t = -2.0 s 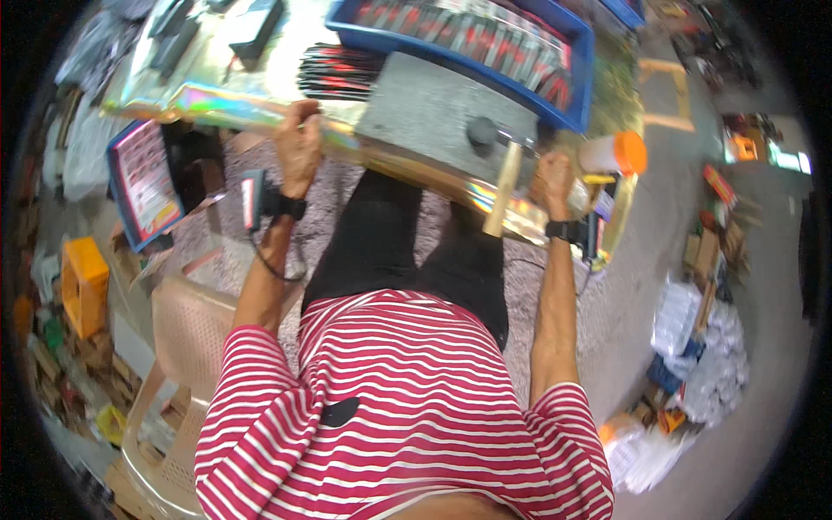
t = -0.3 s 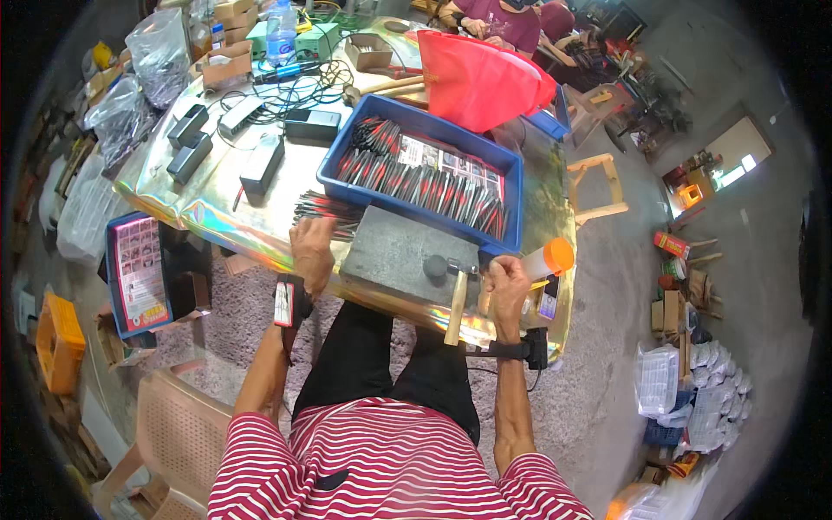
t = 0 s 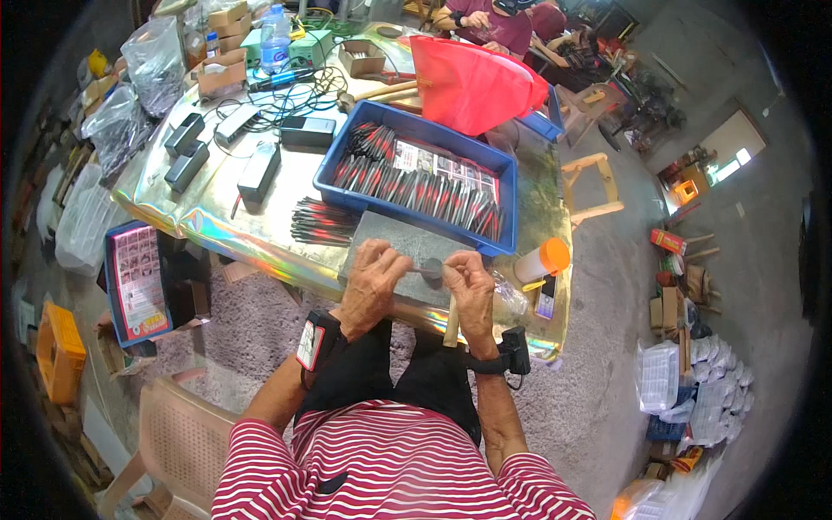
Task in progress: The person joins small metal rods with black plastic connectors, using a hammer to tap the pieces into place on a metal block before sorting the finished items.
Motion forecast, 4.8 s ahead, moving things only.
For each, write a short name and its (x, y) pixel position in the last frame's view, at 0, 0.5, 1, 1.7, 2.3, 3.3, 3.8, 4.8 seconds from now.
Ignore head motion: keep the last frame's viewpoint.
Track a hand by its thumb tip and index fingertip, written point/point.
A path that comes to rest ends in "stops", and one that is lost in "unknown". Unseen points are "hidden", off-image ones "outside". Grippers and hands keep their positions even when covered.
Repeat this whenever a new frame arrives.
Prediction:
thin red-and-black rod: (416, 270) (421, 263) (398, 266) (404, 271) (407, 270) (426, 247) (431, 246) (440, 257)
left hand: (399, 270)/(406, 266) (396, 259)/(388, 244) (413, 272)/(415, 274) (406, 268)/(417, 275) (410, 268)/(418, 270) (434, 256)/(434, 254) (434, 256)/(434, 256) (430, 265)/(438, 258)
right hand: (446, 267)/(446, 265) (449, 279)/(449, 278) (429, 292)/(432, 291) (436, 294)/(437, 280) (434, 295)/(435, 283) (452, 291)/(456, 279) (459, 307)/(460, 311) (449, 310)/(447, 319)

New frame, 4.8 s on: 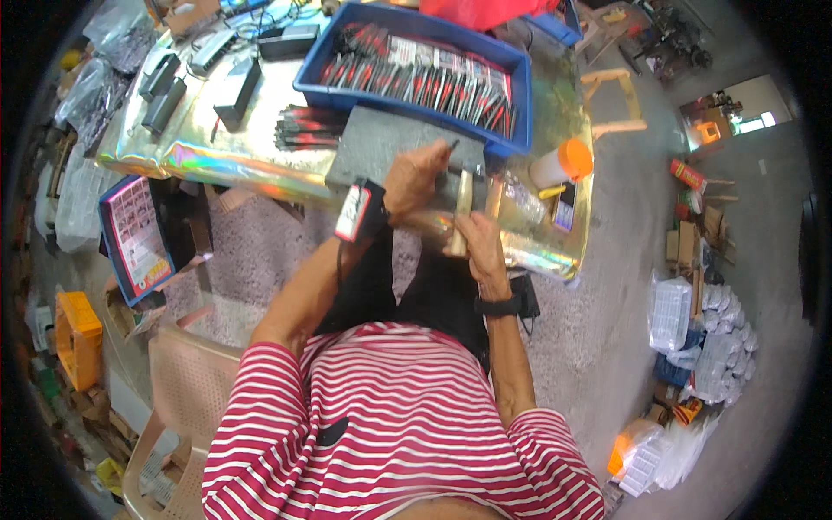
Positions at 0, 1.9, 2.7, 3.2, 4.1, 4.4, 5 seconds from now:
wooden-handled hammer: (464, 203) (592, 160) (469, 203) stops
thin red-and-black rod: (446, 155) (452, 155) (440, 126) hidden hidden hidden hidden
left hand: (434, 164)/(443, 156) (447, 163)/(448, 157) (432, 134)/(440, 124) (410, 83)/(404, 75) (335, 116)/(332, 102) (302, 157)/(302, 144) (309, 150)/(310, 142)
right hand: (458, 215)/(456, 226) (558, 193)/(558, 186) (470, 206)/(456, 222) (476, 211)/(476, 229) (498, 180)/(500, 185) (506, 183)/(512, 187) (512, 182)/(517, 188)

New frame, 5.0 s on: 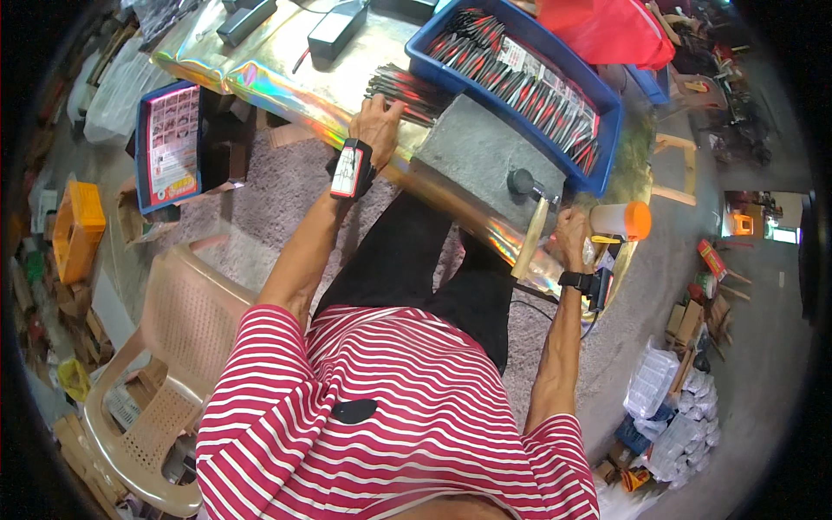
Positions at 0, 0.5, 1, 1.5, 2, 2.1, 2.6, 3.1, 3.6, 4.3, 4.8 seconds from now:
thin red-and-black rod: hidden hidden hidden (461, 128) (504, 206) (503, 207) (510, 178) (493, 166) (493, 166) (497, 171) (495, 161)
left hand: (396, 116)/(399, 109) (392, 120)/(395, 115) (390, 124)/(393, 117) (450, 131)/(452, 129) (497, 203)/(502, 199) (494, 202)/(501, 198) (521, 194)/(519, 186) (505, 169)/(512, 180) (494, 161)/(509, 168) (499, 167)/(512, 172) (509, 173)/(512, 173)
right hand: (568, 215)/(569, 222) (559, 213)/(558, 222) (560, 217)/(559, 215) (581, 205)/(579, 203) (525, 223)/(528, 221) (520, 228)/(524, 225) (522, 218)/(522, 219) (546, 201)/(542, 199) (545, 188)/(541, 186) (540, 190)/(538, 191) (526, 201)/(521, 196)

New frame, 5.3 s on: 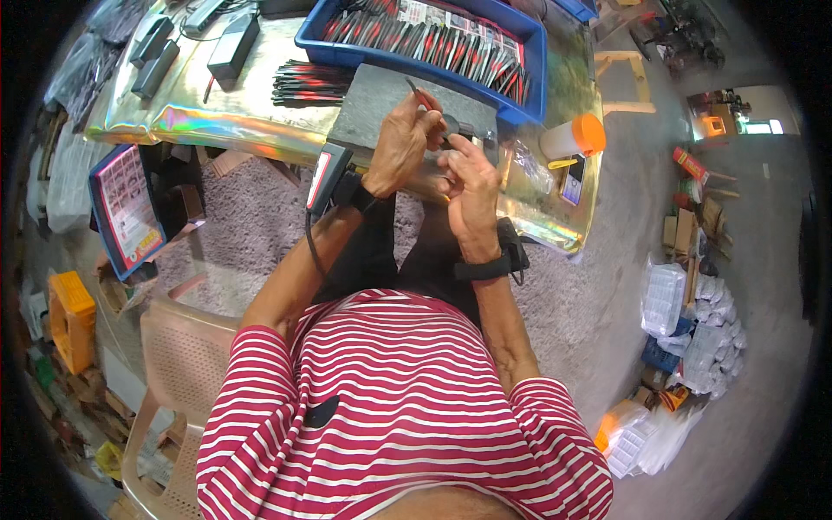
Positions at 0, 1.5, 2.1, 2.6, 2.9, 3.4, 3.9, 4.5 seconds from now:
thin red-and-black rod: (426, 104) (434, 99) (435, 99) (444, 99) (447, 101) (443, 99) (443, 100) (434, 99)
right hand: (456, 153)/(450, 135) (470, 184)/(464, 200) stops

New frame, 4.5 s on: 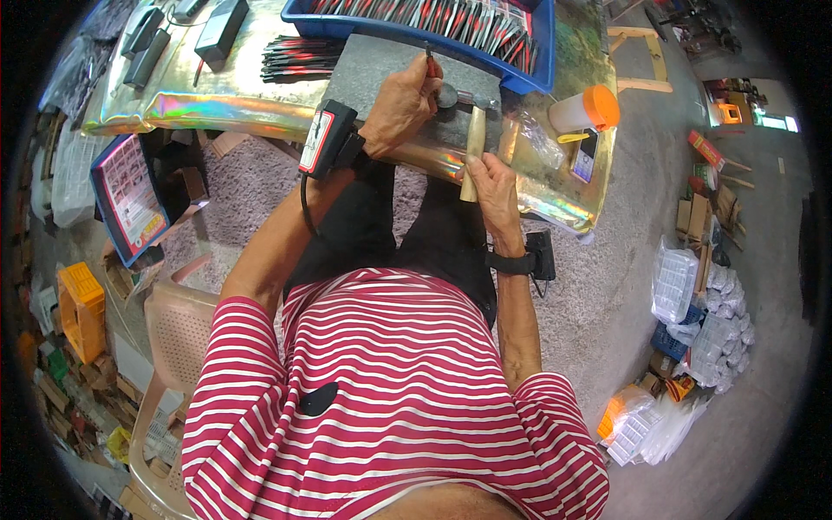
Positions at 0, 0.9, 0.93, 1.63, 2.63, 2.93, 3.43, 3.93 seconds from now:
wooden-handled hammer: (476, 143) (475, 142) (475, 142) (475, 143) (475, 142) (477, 144) (540, 115) (575, 102)
thin red-and-black rod: (432, 68) (432, 67) (433, 67) (430, 65) (446, 71) (458, 84) (461, 87) (468, 89)
left hand: (439, 78)/(438, 80) (440, 78)/(439, 79) (440, 78)/(439, 80) (441, 78)/(440, 77) (445, 89)/(445, 81) (448, 94)/(454, 83) (453, 94)/(456, 88) (453, 98)/(467, 85)
right hand: (470, 156)/(466, 172) (470, 156)/(469, 174) (470, 156)/(469, 174) (469, 155)/(466, 171) (469, 156)/(468, 175) (472, 154)/(462, 164) (536, 136)/(524, 146) (573, 140)/(574, 127)

